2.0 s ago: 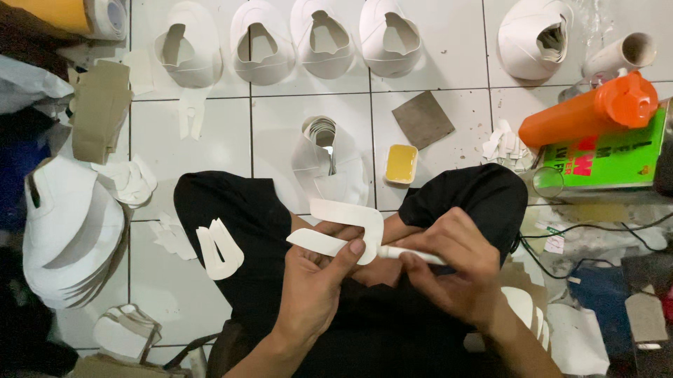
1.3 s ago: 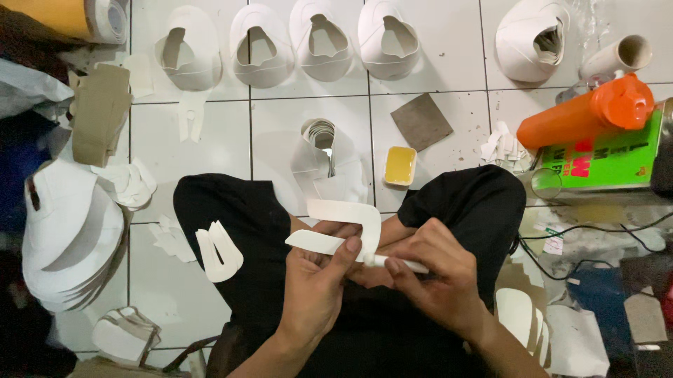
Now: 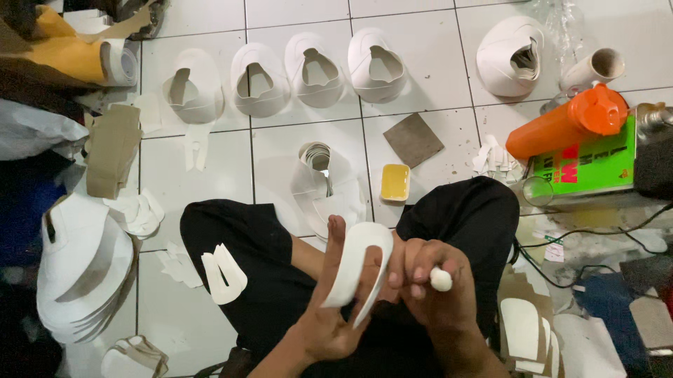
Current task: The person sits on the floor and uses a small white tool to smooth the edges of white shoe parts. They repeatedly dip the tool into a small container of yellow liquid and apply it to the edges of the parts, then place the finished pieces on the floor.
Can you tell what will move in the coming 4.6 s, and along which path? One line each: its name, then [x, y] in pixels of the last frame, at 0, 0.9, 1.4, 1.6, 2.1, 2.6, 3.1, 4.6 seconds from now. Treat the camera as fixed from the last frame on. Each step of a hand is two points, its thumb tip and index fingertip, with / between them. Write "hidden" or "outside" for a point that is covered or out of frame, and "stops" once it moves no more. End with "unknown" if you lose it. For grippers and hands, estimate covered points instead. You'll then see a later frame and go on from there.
small white applicator stick: [441, 279] [392, 268] [406, 241] [383, 246] [397, 257] [395, 252] [452, 211] [403, 185]
white U-shaped shoe part: [360, 262] [349, 255] [354, 277] [357, 283] [349, 274] [352, 274] [337, 255] [317, 248]
left hand: [371, 300]/[373, 251] [353, 260]/[356, 252] [361, 272]/[360, 274] [364, 278]/[365, 280] [354, 267]/[357, 267] [356, 265]/[364, 254] [338, 246]/[342, 237] [324, 253]/[326, 240]
right hand: [449, 273]/[417, 283] [394, 262]/[380, 269] [402, 249]/[393, 239] [375, 256]/[370, 245] [382, 268]/[380, 257] [382, 255]/[380, 249] [449, 215]/[448, 203] [395, 185]/[403, 183]

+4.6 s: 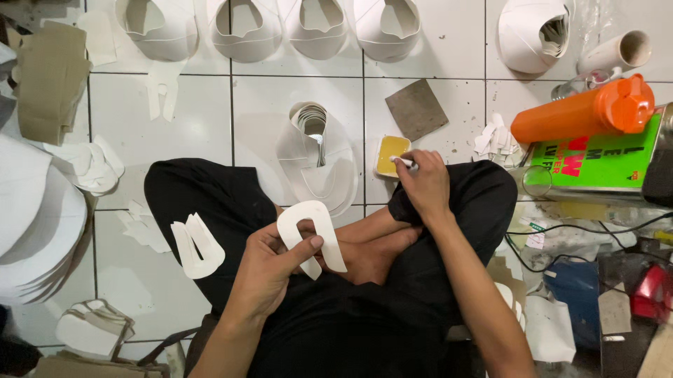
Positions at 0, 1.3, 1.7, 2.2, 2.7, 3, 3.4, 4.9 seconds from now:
small white applicator stick: [404, 162] [397, 244] [397, 275] [388, 268] [367, 283] [431, 245] [432, 220] [462, 209]
white U-shaped shoe part: [311, 233] [341, 247] [335, 240] [329, 228] [318, 209] [226, 128] [209, 93] [209, 94]
nested stack of white shoe uppers: [318, 161] [318, 161] [318, 161] [318, 161] [318, 161] [318, 161] [318, 161] [175, 319]
left hand: [320, 240]/[322, 225] [353, 257]/[353, 233] [344, 246]/[342, 223] [342, 233]/[340, 213] [329, 216]/[324, 196] [235, 133]/[232, 126] [215, 99]/[215, 94] [67, 286]/[80, 244]
right hand: [396, 161]/[404, 160] [385, 246]/[380, 236] [384, 276]/[379, 269] [396, 281]/[392, 270] [380, 296]/[376, 281] [426, 241]/[425, 237] [427, 220]/[425, 212] [462, 207]/[460, 199]

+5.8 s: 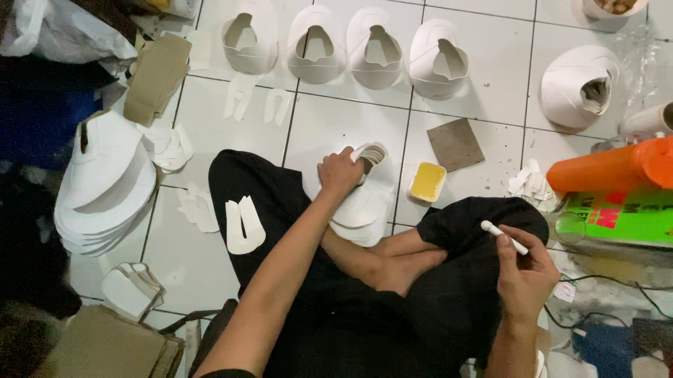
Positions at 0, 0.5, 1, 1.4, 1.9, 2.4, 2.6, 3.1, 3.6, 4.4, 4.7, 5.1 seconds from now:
small white applicator stick: [505, 237] [481, 200] [438, 179] [443, 178] [439, 199] [441, 195] [445, 192] [478, 239] [478, 248] [485, 241] [478, 255] [478, 246]
white U-shaped shoe part: hidden hidden [250, 228] [249, 228] [209, 233] [319, 203] [342, 205] [405, 250] [421, 265] [429, 268] stops
left hand: [357, 162]/[352, 163] [357, 184]/[329, 154] [229, 225]/[214, 223] [241, 234]/[232, 236] [196, 228]/[199, 231] [313, 205]/[315, 173] [333, 199]/[344, 187] [407, 235]/[406, 235] [436, 254]/[434, 253] [439, 257]/[439, 260] [436, 245]/[428, 254] [435, 247]/[432, 252]
right hand: [505, 235]/[504, 229] [475, 197]/[476, 192] [434, 179]/[438, 177] [438, 177]/[445, 175] [429, 191]/[439, 206] [431, 187]/[438, 202] [435, 183]/[441, 199] [479, 241]/[484, 228] [471, 246]/[468, 238] [481, 239]/[480, 234] [473, 253]/[467, 246] [470, 244]/[466, 238]

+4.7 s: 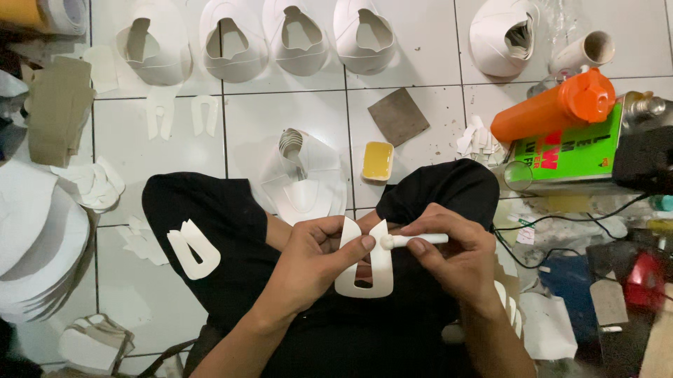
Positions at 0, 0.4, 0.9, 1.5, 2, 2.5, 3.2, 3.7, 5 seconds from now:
small white applicator stick: [415, 239] [413, 231] [398, 292] [377, 297] [398, 234] [412, 240] [400, 248] [401, 250] [403, 242]
white U-shaped shoe part: [365, 262] [368, 264] [356, 239] [352, 240] [348, 259] [348, 252] stops
left hand: [372, 240]/[366, 250] [373, 241]/[372, 245] [354, 213]/[356, 207] [360, 246]/[362, 229] [360, 262]/[367, 239] [361, 254]/[369, 232] [357, 250]/[356, 227] [360, 256]/[367, 231] [362, 263]/[369, 240]
right hand: [409, 239]/[404, 232] [405, 230]/[401, 224] [396, 298]/[387, 292] [373, 304]/[366, 294] [387, 237]/[384, 228] [405, 241]/[401, 232] [386, 246]/[381, 244] [385, 249]/[383, 245] [393, 248]/[388, 237]

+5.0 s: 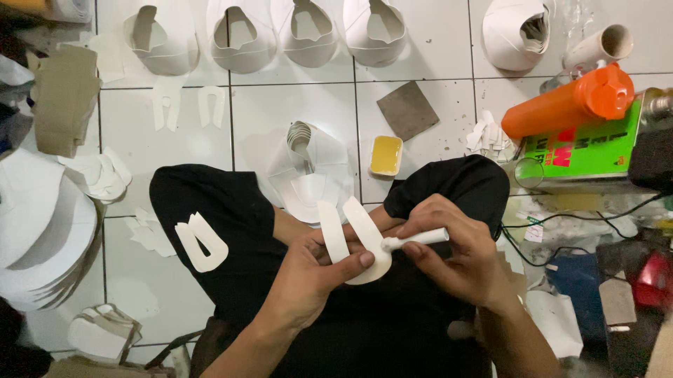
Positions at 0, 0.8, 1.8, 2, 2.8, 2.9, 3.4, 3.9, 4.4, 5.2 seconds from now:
small white applicator stick: [416, 239] [415, 248] [415, 237] [405, 257] [405, 281] [398, 271] [449, 279] [393, 250] [402, 152] [392, 167]
white U-shaped shoe part: [355, 246] [347, 237] [351, 231] [349, 231] [345, 211] [353, 214] [387, 249] [354, 248] [324, 234] [313, 231]
left hand: [373, 260]/[380, 236] [362, 248]/[360, 225] [367, 251]/[366, 220] [364, 249]/[367, 220] [334, 224]/[348, 195] [341, 226]/[367, 194] [291, 251]/[326, 195] [352, 252]/[364, 234] [336, 233]/[330, 230] [327, 229]/[322, 228]
right hand: [407, 245]/[400, 234] [404, 254]/[399, 242] [404, 241]/[404, 229] [393, 263]/[388, 254] [410, 287]/[391, 277] [402, 276]/[386, 266] [456, 288]/[436, 277] [384, 259]/[378, 260] [391, 153]/[394, 149] [385, 168]/[390, 168]

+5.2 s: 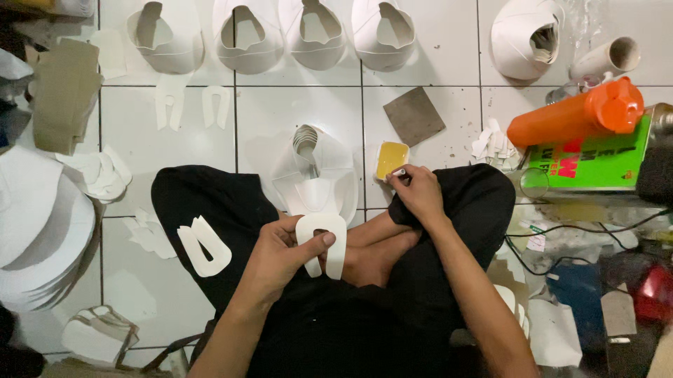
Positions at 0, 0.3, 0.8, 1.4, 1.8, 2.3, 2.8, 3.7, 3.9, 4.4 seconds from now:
small white applicator stick: [399, 173] [403, 169] [426, 230] [415, 245] [412, 240] [413, 241] [412, 242] [397, 305] [396, 301] [398, 241]
white U-shaped shoe part: [322, 239] [323, 242] [358, 274] [363, 290] [363, 283] [357, 272] [362, 268] [343, 241] [346, 242] [347, 252]
left hand: [336, 238]/[330, 235] [336, 238]/[329, 237] [370, 268]/[366, 263] [379, 283]/[369, 286] [374, 275]/[380, 262] [370, 265]/[370, 267] [366, 257]/[364, 252] [347, 229]/[344, 224] [355, 248]/[347, 226] [358, 258]/[356, 238]
right hand: [392, 175]/[396, 175] [394, 169]/[402, 175] [428, 226]/[417, 224] [408, 243]/[407, 244] [405, 240]/[404, 241] [409, 241]/[403, 238] [404, 243]/[400, 236] [393, 311]/[385, 305] [391, 305]/[383, 301] [388, 244]/[391, 236]

